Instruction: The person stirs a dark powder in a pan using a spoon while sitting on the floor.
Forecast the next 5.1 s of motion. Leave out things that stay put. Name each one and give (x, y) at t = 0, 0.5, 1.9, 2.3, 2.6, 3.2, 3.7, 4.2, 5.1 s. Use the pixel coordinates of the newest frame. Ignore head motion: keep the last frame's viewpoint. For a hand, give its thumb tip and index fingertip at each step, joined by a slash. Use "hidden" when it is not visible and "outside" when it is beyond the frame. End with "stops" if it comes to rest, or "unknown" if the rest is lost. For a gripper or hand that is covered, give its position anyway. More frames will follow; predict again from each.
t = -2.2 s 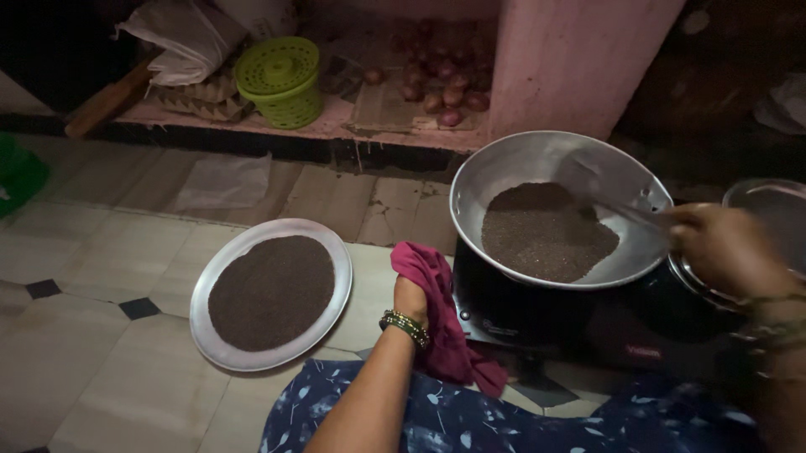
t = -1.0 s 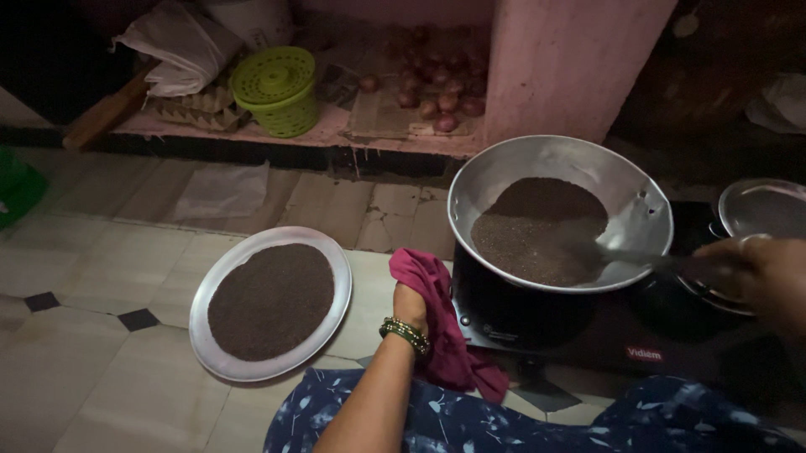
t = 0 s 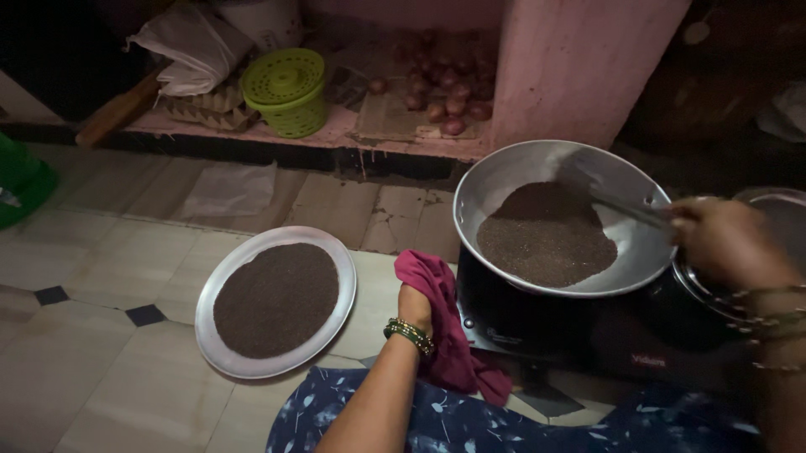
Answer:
long metal spoon: (617, 203) (609, 273) (655, 237) (608, 233) (578, 264) (646, 211) (590, 258) (669, 222) (668, 232)
right hand: (687, 236)/(678, 226) (725, 285)/(681, 271) (730, 261)/(714, 254) (676, 254)/(669, 245) (666, 287)/(648, 275) (724, 234)/(713, 230) (687, 274)/(668, 269) (748, 258)/(731, 242) (729, 255)/(716, 245)

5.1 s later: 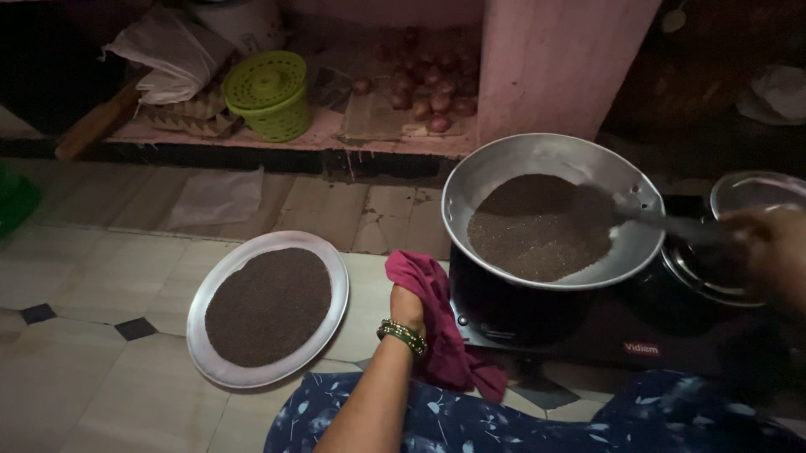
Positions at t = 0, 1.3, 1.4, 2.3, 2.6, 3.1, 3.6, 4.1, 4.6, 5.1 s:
long metal spoon: (655, 220) (641, 205) (602, 202) (664, 214) (597, 257) (629, 232) (592, 229) (584, 229) (598, 196) (571, 259)
right hand: (715, 241)/(702, 231) (678, 233)/(671, 221) (654, 233)/(647, 220) (718, 236)/(706, 224) (693, 267)/(674, 260) (684, 251)/(672, 238) (665, 248)/(658, 238) (652, 256)/(645, 245) (644, 227)/(647, 217) (650, 278)/(635, 270)

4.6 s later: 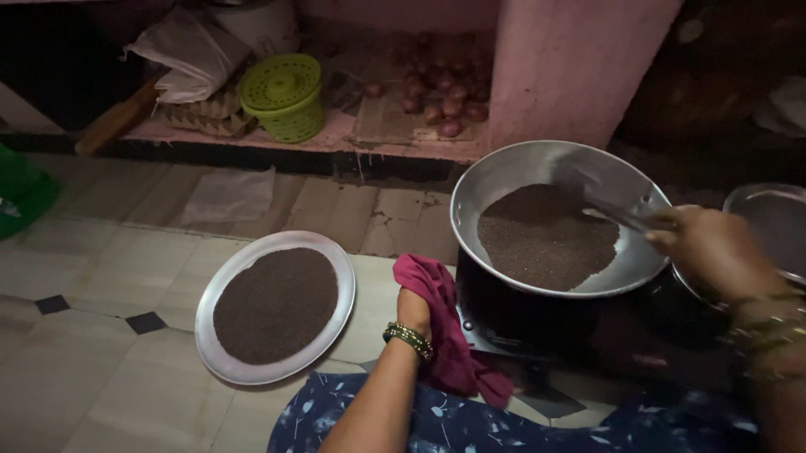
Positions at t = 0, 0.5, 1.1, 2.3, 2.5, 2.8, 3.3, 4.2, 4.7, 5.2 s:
long metal spoon: (607, 206) (578, 269) (656, 241) (584, 249) (558, 260) (642, 233) (580, 222) (663, 235) (577, 271) (681, 228)
right hand: (653, 239)/(656, 229) (658, 291)/(643, 282) (720, 270)/(701, 257) (652, 273)/(640, 252) (622, 286)/(607, 270) (714, 265)/(700, 254) (644, 252)/(621, 229) (729, 259)/(719, 245) (663, 290)/(643, 278) (712, 242)/(718, 227)

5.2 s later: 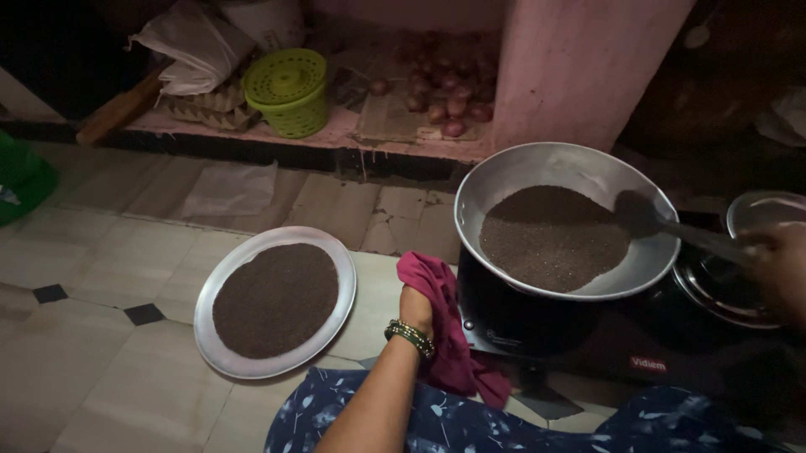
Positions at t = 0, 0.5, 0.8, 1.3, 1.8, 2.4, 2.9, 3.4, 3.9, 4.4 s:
long metal spoon: (686, 233) (558, 246) (579, 270) (670, 225) (568, 253) (684, 228) (583, 271) (688, 229) (565, 252) (673, 224)
right hand: (717, 248)/(723, 233) (628, 262)/(614, 249) (661, 285)/(646, 276) (726, 252)/(719, 238) (645, 276)/(637, 266) (736, 251)/(723, 237) (669, 292)/(657, 279) (742, 247)/(733, 235) (627, 278)/(624, 260) (729, 259)/(728, 243)

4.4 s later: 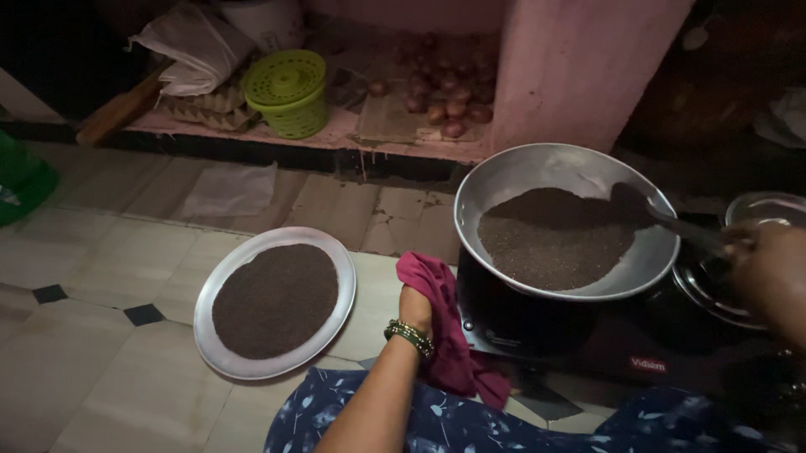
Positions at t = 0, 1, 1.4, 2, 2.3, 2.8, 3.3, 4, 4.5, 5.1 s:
long metal spoon: (674, 225) (605, 236) (660, 255) (609, 247) (681, 231) (568, 264) (667, 225) (569, 265) (663, 227) (650, 237)
right hand: (730, 261)/(728, 245) (665, 265)/(661, 254) (727, 274)/(715, 263) (673, 274)/(671, 263) (735, 256)/(724, 243) (627, 288)/(622, 271) (722, 247)/(715, 236) (638, 288)/(622, 271) (741, 257)/(727, 242) (724, 268)/(717, 254)

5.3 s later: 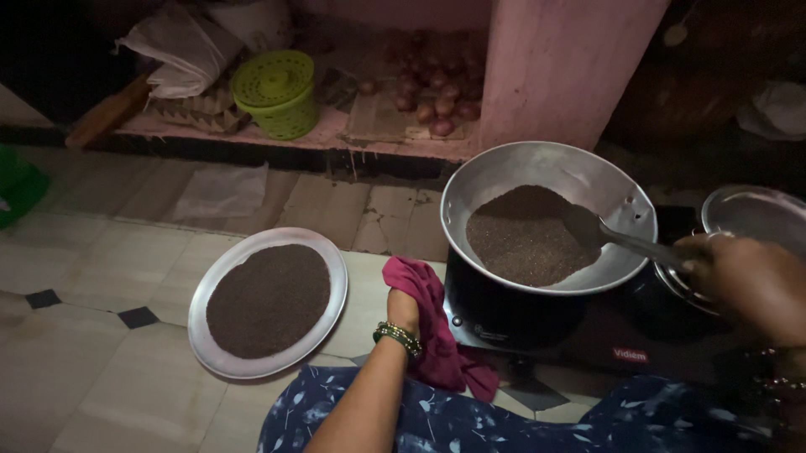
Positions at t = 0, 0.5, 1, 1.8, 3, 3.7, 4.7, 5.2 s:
long metal spoon: (630, 242) (614, 246) (589, 234) (640, 258) (633, 226) (545, 258) (558, 274) (627, 276)
magenta cloth: (435, 328) (438, 327) (439, 332) (418, 317) stops
left hand: (403, 266)/(427, 269) (410, 271)/(423, 273) (422, 285)/(410, 273) (383, 270)/(392, 262) (390, 276)/(398, 272) stops
right hand: (693, 271)/(686, 256) (691, 269)/(677, 256) (638, 258)/(620, 250) (709, 296)/(698, 277) (702, 275)/(686, 254) (598, 282)/(574, 262) (652, 304)/(617, 290) (715, 315)/(699, 269)

